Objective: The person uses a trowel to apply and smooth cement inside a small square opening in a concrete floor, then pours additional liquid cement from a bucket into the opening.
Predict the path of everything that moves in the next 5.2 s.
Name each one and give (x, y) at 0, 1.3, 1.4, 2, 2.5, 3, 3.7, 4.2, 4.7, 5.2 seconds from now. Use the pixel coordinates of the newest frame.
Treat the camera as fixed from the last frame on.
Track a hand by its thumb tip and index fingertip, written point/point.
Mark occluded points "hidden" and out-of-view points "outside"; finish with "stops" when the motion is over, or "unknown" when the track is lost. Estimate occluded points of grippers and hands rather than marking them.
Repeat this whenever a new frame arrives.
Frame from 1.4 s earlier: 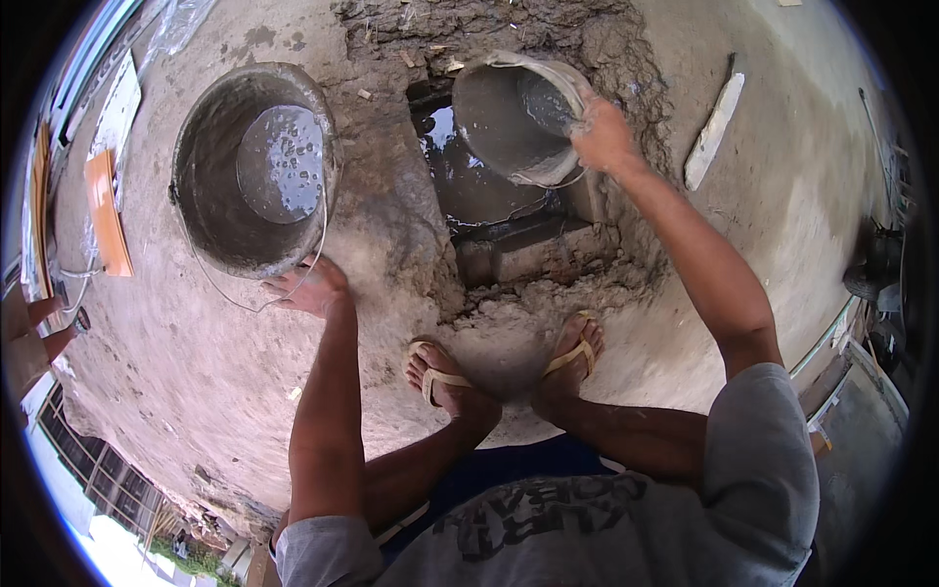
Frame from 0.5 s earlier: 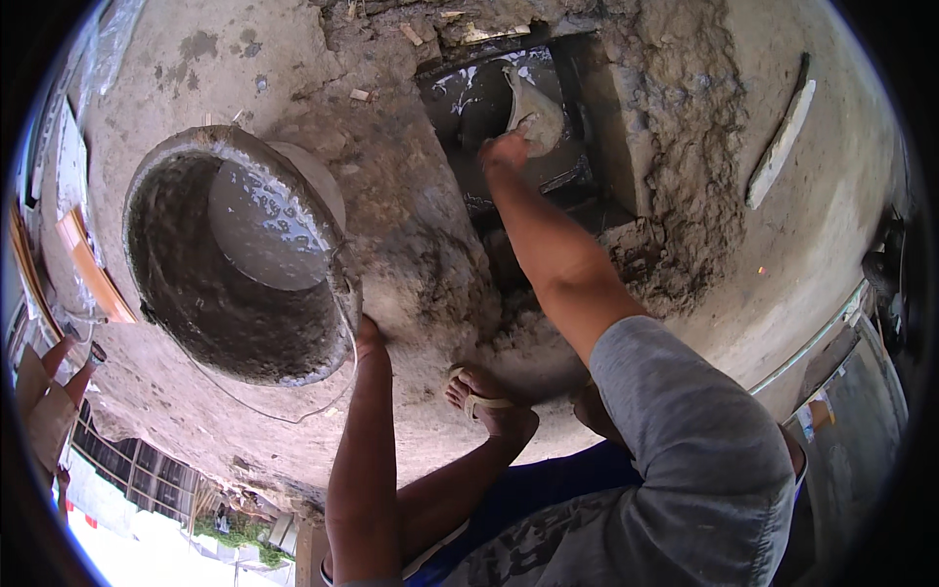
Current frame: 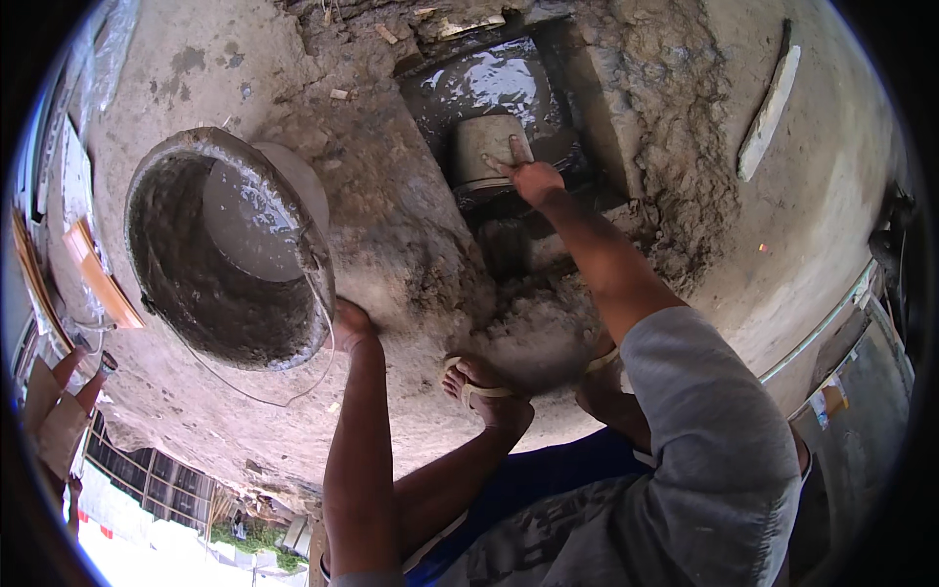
small gray bucket: (491, 153) hidden hidden (123, 444) hidden (535, 140) (513, 102) (499, 105) (496, 157) (592, 125)
left hand: (327, 295)/(313, 305) (306, 277)/(274, 293) (302, 282)/(275, 298) (297, 266)/(268, 291) (305, 273)/(271, 292) (314, 279)/(282, 296) (342, 297)/(336, 301) (332, 299)/(325, 301) (315, 287)/(297, 297) (315, 277)/(277, 295)

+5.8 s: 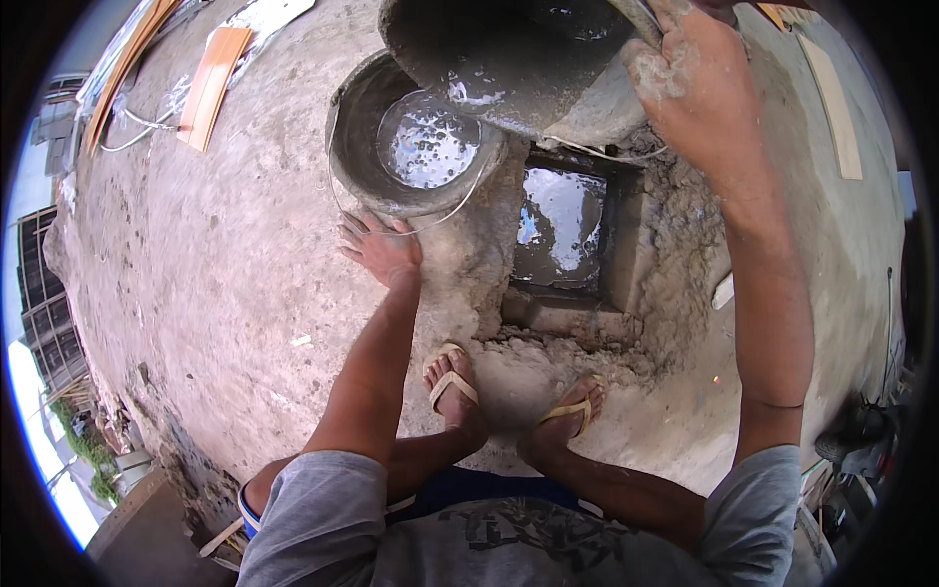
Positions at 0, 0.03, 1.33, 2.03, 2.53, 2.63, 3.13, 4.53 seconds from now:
small gray bucket: (521, 62) (507, 61) (547, 81) (559, 217) (575, 215) (572, 213) (542, 240) (458, 24)
left hand: (395, 221)/(358, 209) (395, 221)/(358, 208) (391, 221)/(355, 212) (393, 234)/(360, 225) (387, 250)/(368, 250) (387, 247)/(367, 247) (394, 225)/(369, 231) (391, 222)/(354, 213)
right hand: (649, 35)/outside (641, 40)/outside (671, 121)/(688, 70) (576, 232)/(589, 230) (551, 236)/(579, 218) (555, 245)/(576, 218) (555, 263)/(535, 244) (570, 70)/outside

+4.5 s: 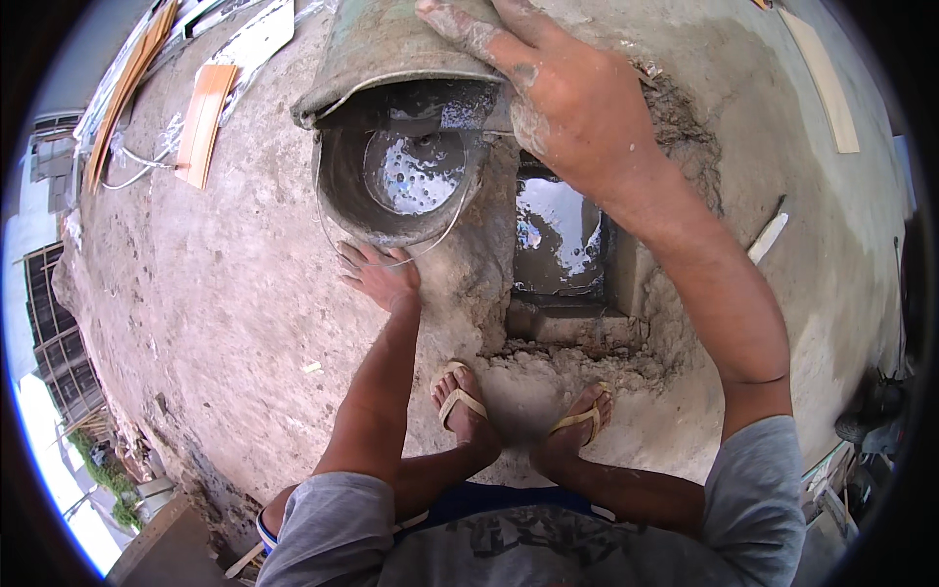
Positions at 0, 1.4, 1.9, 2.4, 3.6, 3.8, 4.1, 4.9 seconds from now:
small gray bucket: (408, 62) (566, 249) (564, 251) (567, 224) (567, 222) (602, 208) (618, 113) (370, 90)
left hand: (388, 247)/(351, 240) (396, 266)/(367, 259) (382, 299)/(364, 299) (365, 300)/(352, 302) (388, 252)/(355, 250) (388, 248)/(353, 243) (387, 246)/(350, 240) (393, 247)/(358, 242)
right hand: (530, 91)/(460, 18) (549, 251)/(563, 253) (522, 262)/(543, 251) (525, 220)/(566, 220) (598, 251)/(601, 240) (656, 212)/(660, 196) (710, 120)/(718, 86) (450, 130)/(422, 106)

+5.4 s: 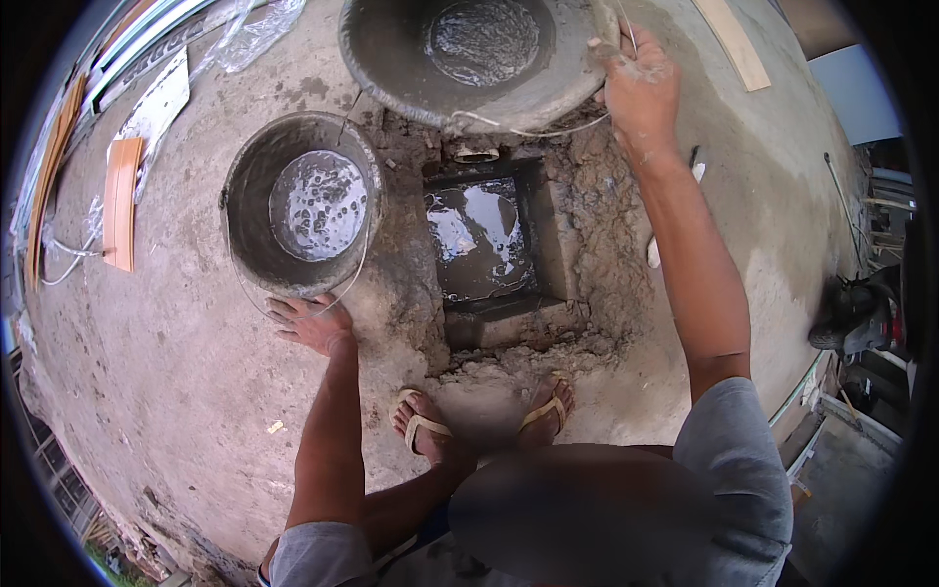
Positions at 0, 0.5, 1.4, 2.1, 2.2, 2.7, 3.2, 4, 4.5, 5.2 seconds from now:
small gray bucket: (477, 56) (661, 116) stops
flat white wooden stick: (656, 249) (656, 249) (544, 253) (500, 256) (501, 254) (502, 246) (520, 235) (533, 224) (519, 235) (523, 233)
left hand: (314, 291)/(278, 293) (311, 288)/(275, 295) (522, 313)/(515, 299) (476, 295)/(468, 290) (471, 292)/(459, 291) (459, 267)/(459, 271) (517, 248)/(502, 245) (530, 243)/(514, 241) (498, 265)/(483, 264) (498, 266)/(486, 261)
right hand: (599, 44)/(606, 30) (717, 131)/(698, 130) (586, 258)/(596, 241) (620, 178)/(645, 148) unknown

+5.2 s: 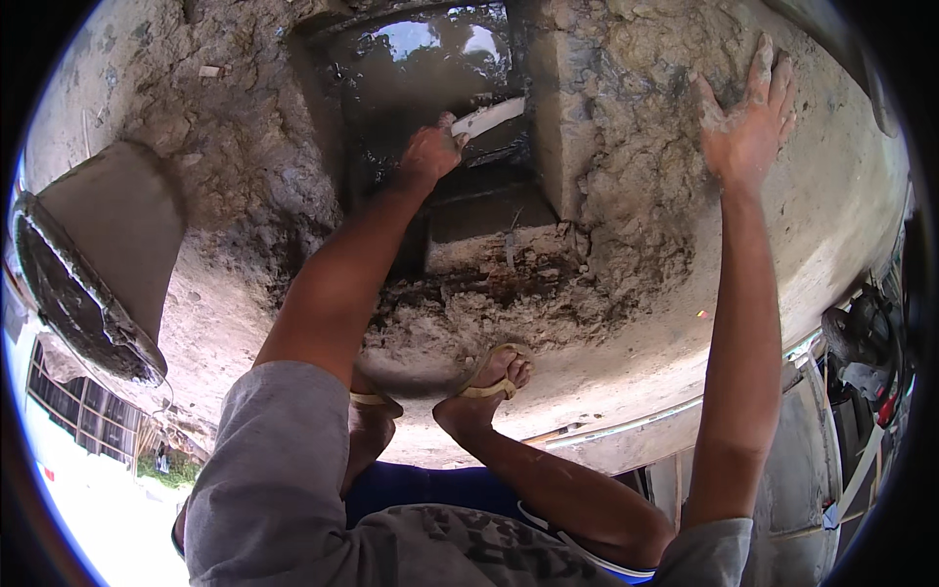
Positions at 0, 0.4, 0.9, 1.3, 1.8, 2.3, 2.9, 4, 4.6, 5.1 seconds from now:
flat white wooden stick: (489, 117) (488, 120) (480, 121) (472, 132) (449, 149) (474, 125) (506, 107) (481, 132) (453, 159) (466, 125)
left hand: (462, 138)/(446, 128) (468, 142)/(451, 137) (456, 145)/(436, 139) (443, 162)/(424, 162) (418, 176)/(395, 171) (442, 152)/(429, 140) (496, 114)/(488, 104) (456, 163)/(439, 161) (434, 204)/(415, 206) (425, 149)/(416, 133)

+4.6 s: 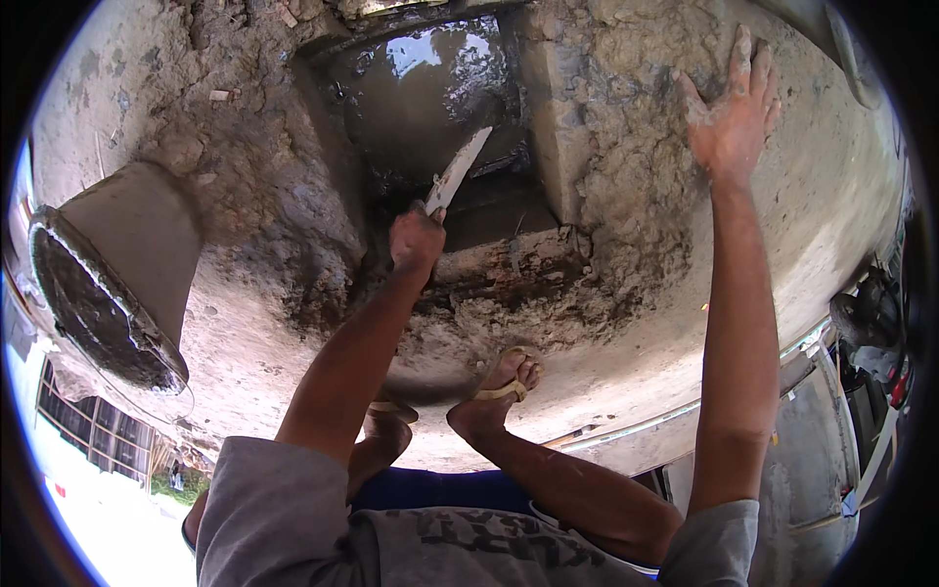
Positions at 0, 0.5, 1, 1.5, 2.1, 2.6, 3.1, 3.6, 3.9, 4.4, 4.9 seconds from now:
flat white wooden stick: (458, 170) (468, 136) (507, 116) (510, 114) (471, 142) (470, 154) (477, 138) (490, 122) (469, 144) (474, 154) (462, 184)
left hand: (441, 214)/(423, 217) (430, 162)/(421, 146) (509, 125)/(500, 114) (500, 121)/(494, 114) (439, 163)/(429, 168) (453, 188)/(432, 186) (454, 164)/(443, 160) (493, 135)/(482, 122) (445, 172)/(431, 165) (446, 185)/(435, 179) (433, 225)/(419, 211)

